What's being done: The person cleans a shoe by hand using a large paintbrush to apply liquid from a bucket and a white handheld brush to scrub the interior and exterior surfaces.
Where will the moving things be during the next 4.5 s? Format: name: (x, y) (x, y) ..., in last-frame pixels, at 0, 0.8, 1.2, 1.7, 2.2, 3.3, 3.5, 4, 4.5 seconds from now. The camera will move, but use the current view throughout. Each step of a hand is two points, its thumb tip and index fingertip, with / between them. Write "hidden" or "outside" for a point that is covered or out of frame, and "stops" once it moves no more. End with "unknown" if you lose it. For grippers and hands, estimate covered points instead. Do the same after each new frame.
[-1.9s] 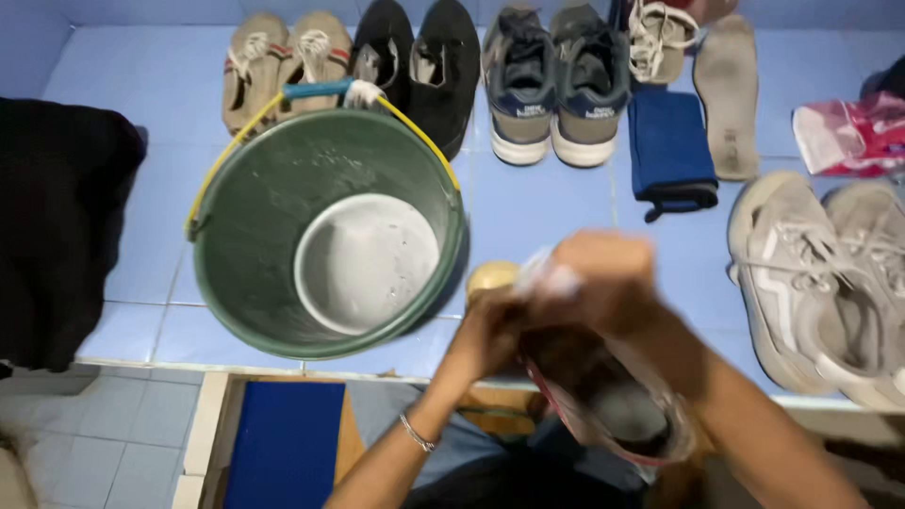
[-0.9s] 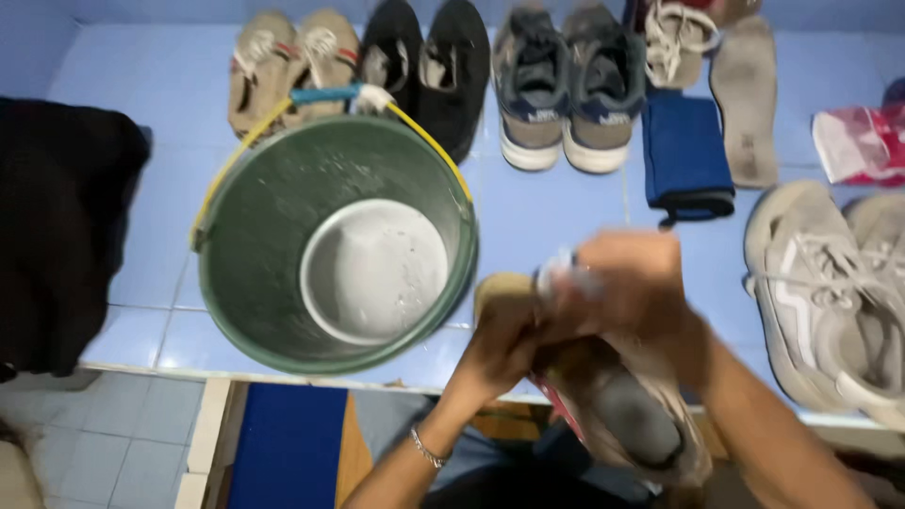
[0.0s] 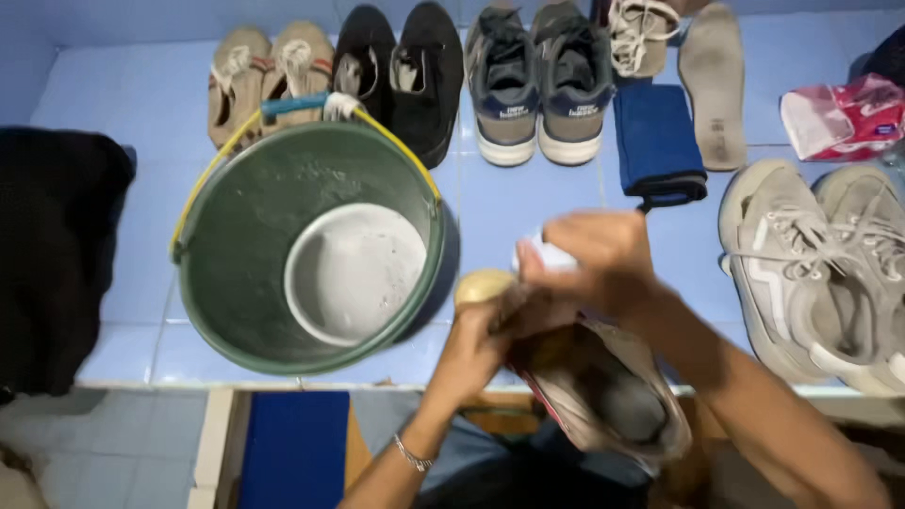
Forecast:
red canvas shoe with beige lining: (577, 368) (597, 392) (593, 361) (592, 360) (583, 354) (598, 378) (594, 374) (580, 368) (584, 376)
white handheld scrub brush: (546, 257) (551, 313) (575, 256) (548, 265) (561, 249) (544, 294) (539, 268) (552, 283) (541, 278)
left hand: (525, 341)/(535, 326) (544, 335)/(535, 348) (559, 309)/(551, 323) (533, 257)/(554, 278) (516, 256)/(541, 275) (540, 234)/(555, 250) (540, 234)/(539, 250) (561, 243)/(564, 257) (536, 245)/(547, 256)
right hand: (506, 349)/(550, 349) (542, 264)/(580, 279) (549, 268)/(597, 293) (520, 325)/(552, 309) (540, 265)/(568, 269) (497, 304)/(526, 299) (513, 306)/(545, 300) (544, 301)/(572, 301) (531, 300)/(553, 289)

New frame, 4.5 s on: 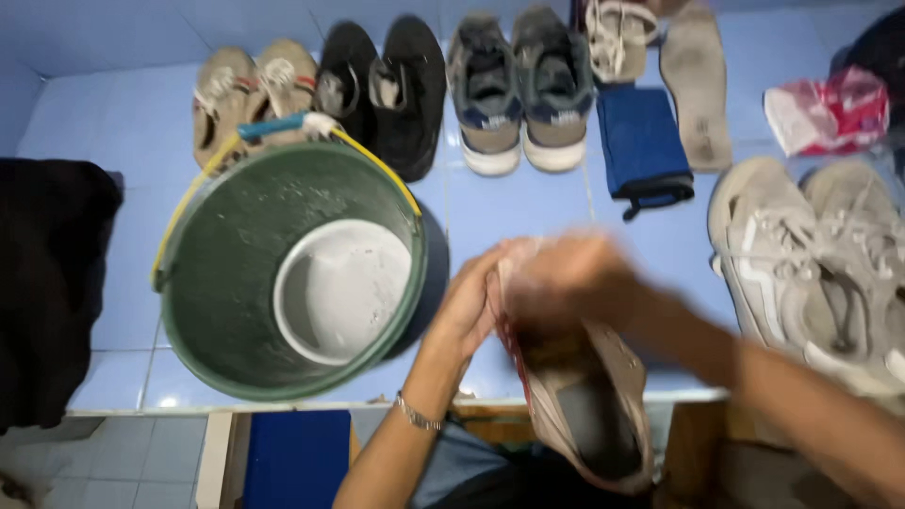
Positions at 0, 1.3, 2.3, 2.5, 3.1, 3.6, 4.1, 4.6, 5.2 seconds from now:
red canvas shoe with beige lining: (573, 370) (580, 370) (566, 373) (567, 373) (571, 334) (571, 314) (577, 289) (565, 307) (585, 271)
white handheld scrub brush: (520, 276) (521, 265) (561, 306) (548, 311) (641, 332) (632, 276) (514, 363) (482, 397) (523, 314)
left hand: (515, 241)/(528, 251) (481, 230)/(534, 231) (518, 252)/(550, 256) (488, 253)/(518, 242) (490, 306)/(470, 269) (493, 363)/(496, 346) (509, 395)/(520, 383) (483, 410)/(482, 420) (508, 389)/(511, 393)
right hand: (512, 299)/(534, 286) (493, 320)/(521, 297) (569, 304)/(565, 298) (547, 315)/(555, 322) (691, 358)/(682, 362) (671, 297)/(661, 284) (494, 374)/(522, 362) (478, 367)/(506, 352) (469, 398)/(494, 386)

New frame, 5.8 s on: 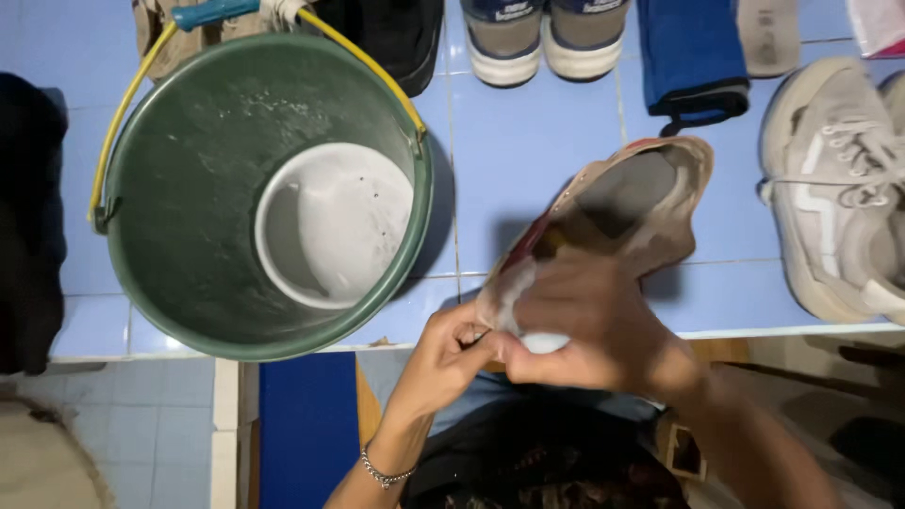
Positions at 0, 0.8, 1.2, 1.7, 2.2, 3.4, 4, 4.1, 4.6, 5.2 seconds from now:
red canvas shoe with beige lining: (601, 233) (598, 216) (596, 233) (592, 240) (591, 233) (579, 228) (617, 216) (611, 214) (610, 224) (603, 233)
white handheld scrub brush: (526, 314) (554, 263) (498, 306) (482, 317) (492, 314) (487, 307) (559, 212) (530, 265) (549, 291) (518, 324)
left hand: (506, 336)/(510, 337) (520, 338)/(522, 321) (503, 348)/(499, 364) (499, 384)/(493, 290) (515, 385)/(503, 344) (484, 361)/(493, 350) (534, 312)/(510, 331) (531, 323)/(510, 341) (510, 294)/(524, 314) (494, 294)/(515, 314)
right hand: (506, 262)/(538, 256) (563, 280)/(565, 285) (476, 318)/(511, 291) (494, 360)/(502, 337) (469, 328)/(503, 330) (478, 332)/(512, 325) (529, 230)/(572, 238) (541, 234)/(578, 235) (523, 308)/(560, 322) (488, 360)/(518, 342)

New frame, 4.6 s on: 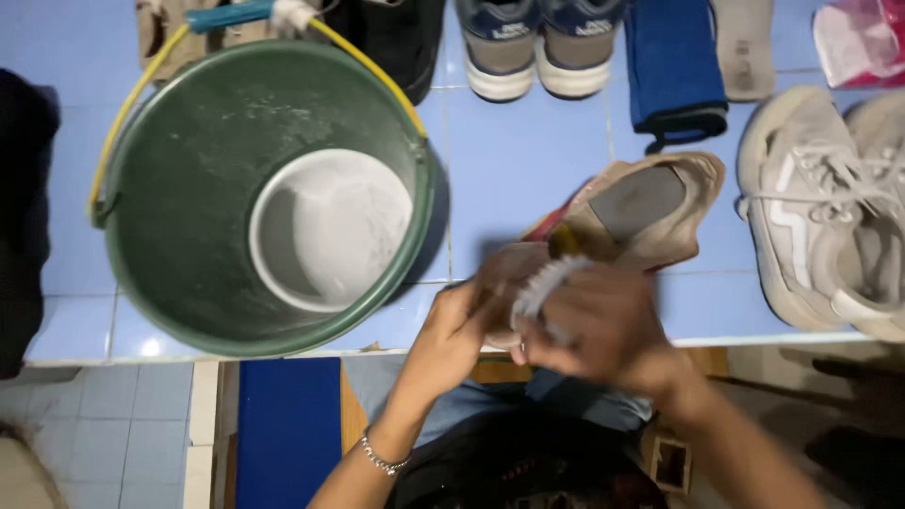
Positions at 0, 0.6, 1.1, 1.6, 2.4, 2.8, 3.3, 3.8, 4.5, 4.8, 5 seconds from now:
red canvas shoe with beige lining: (605, 238) (597, 247) (599, 246) (590, 247) (597, 233) (597, 242) (595, 242) (593, 244) (588, 239) (591, 244) (597, 241)
white handheld scrub brush: (546, 300) (515, 331) (523, 326) (526, 334) (554, 308) (530, 336) (538, 337) (533, 344) (542, 315) (531, 342) (546, 321)
left hand: (508, 302)/(521, 322) (491, 303)/(510, 323) (497, 311)/(504, 326) (497, 316)/(507, 327) (494, 314)/(519, 319) (493, 313)/(512, 320) (495, 314)/(513, 328) (497, 313)/(520, 323) (499, 313)/(520, 336) (499, 311)/(494, 350) (501, 311)/(521, 329)
right hand: (521, 316)/(556, 330) (486, 365)/(515, 348) (500, 351)/(518, 358) (517, 341)/(518, 351) (519, 349)/(531, 336) (505, 365)/(527, 353) (515, 366)/(542, 351) (505, 379)/(520, 364) (522, 330)/(541, 343) (497, 388)/(528, 377) (531, 329)/(559, 343)

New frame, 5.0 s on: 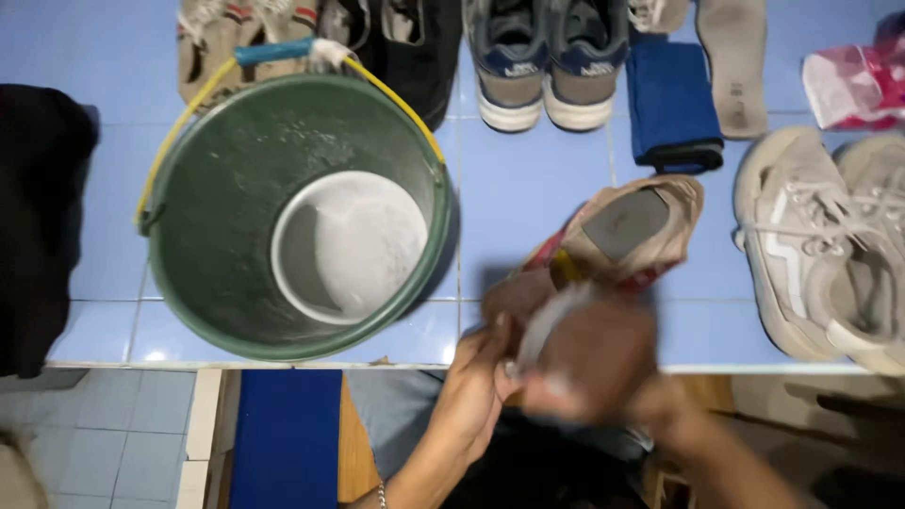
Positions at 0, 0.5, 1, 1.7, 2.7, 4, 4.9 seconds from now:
red canvas shoe with beige lining: (597, 259) (592, 264) (586, 261) (591, 257) (581, 266) (654, 267) (633, 253)
white handheld scrub brush: (549, 334) (539, 347) (628, 281) (557, 318) (620, 245) (628, 305) (591, 280)
left hand: (505, 325)/(523, 343) (498, 327)/(522, 330) (489, 328)/(519, 344) (485, 333)/(509, 371) (534, 350)/(524, 376) (610, 340)/(574, 299) (541, 289)/(550, 289)
right hand: (534, 341)/(560, 355) (513, 382)/(537, 370) (640, 283)/(665, 324) (526, 345)/(571, 352) (624, 287)/(642, 254) (636, 339)/(643, 317) (584, 305)/(598, 300)

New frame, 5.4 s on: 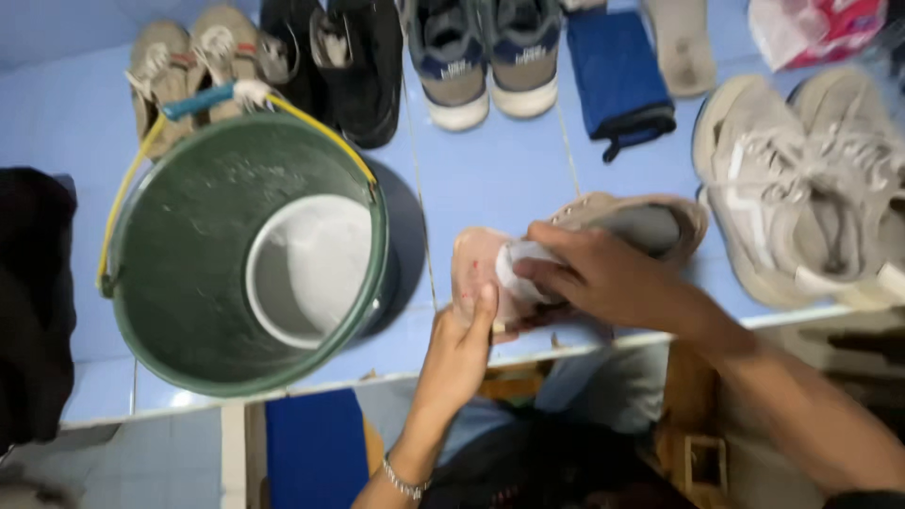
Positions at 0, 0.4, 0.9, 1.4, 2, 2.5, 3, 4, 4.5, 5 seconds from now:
white handheld scrub brush: (526, 271) (519, 283) (522, 277) (527, 280) (539, 293) (522, 284) (533, 277) (529, 269) (534, 284) (536, 278)
left hand: (490, 295)/(491, 337) (480, 291)/(517, 299) (473, 290)/(510, 351) (476, 286)/(505, 351) (475, 287)/(504, 333) (478, 285)/(492, 280) (484, 290)/(504, 301) (480, 284)/(505, 331) (478, 291)/(497, 347) (472, 285)/(497, 338)
right hand: (531, 290)/(536, 264) (524, 304)/(553, 301) (524, 294)/(525, 287) (522, 300)/(545, 301) (535, 305)/(561, 309) (529, 309)/(559, 316) (532, 299)/(578, 311) (537, 282)/(560, 301) (541, 286)/(553, 305) (553, 288)/(539, 296)

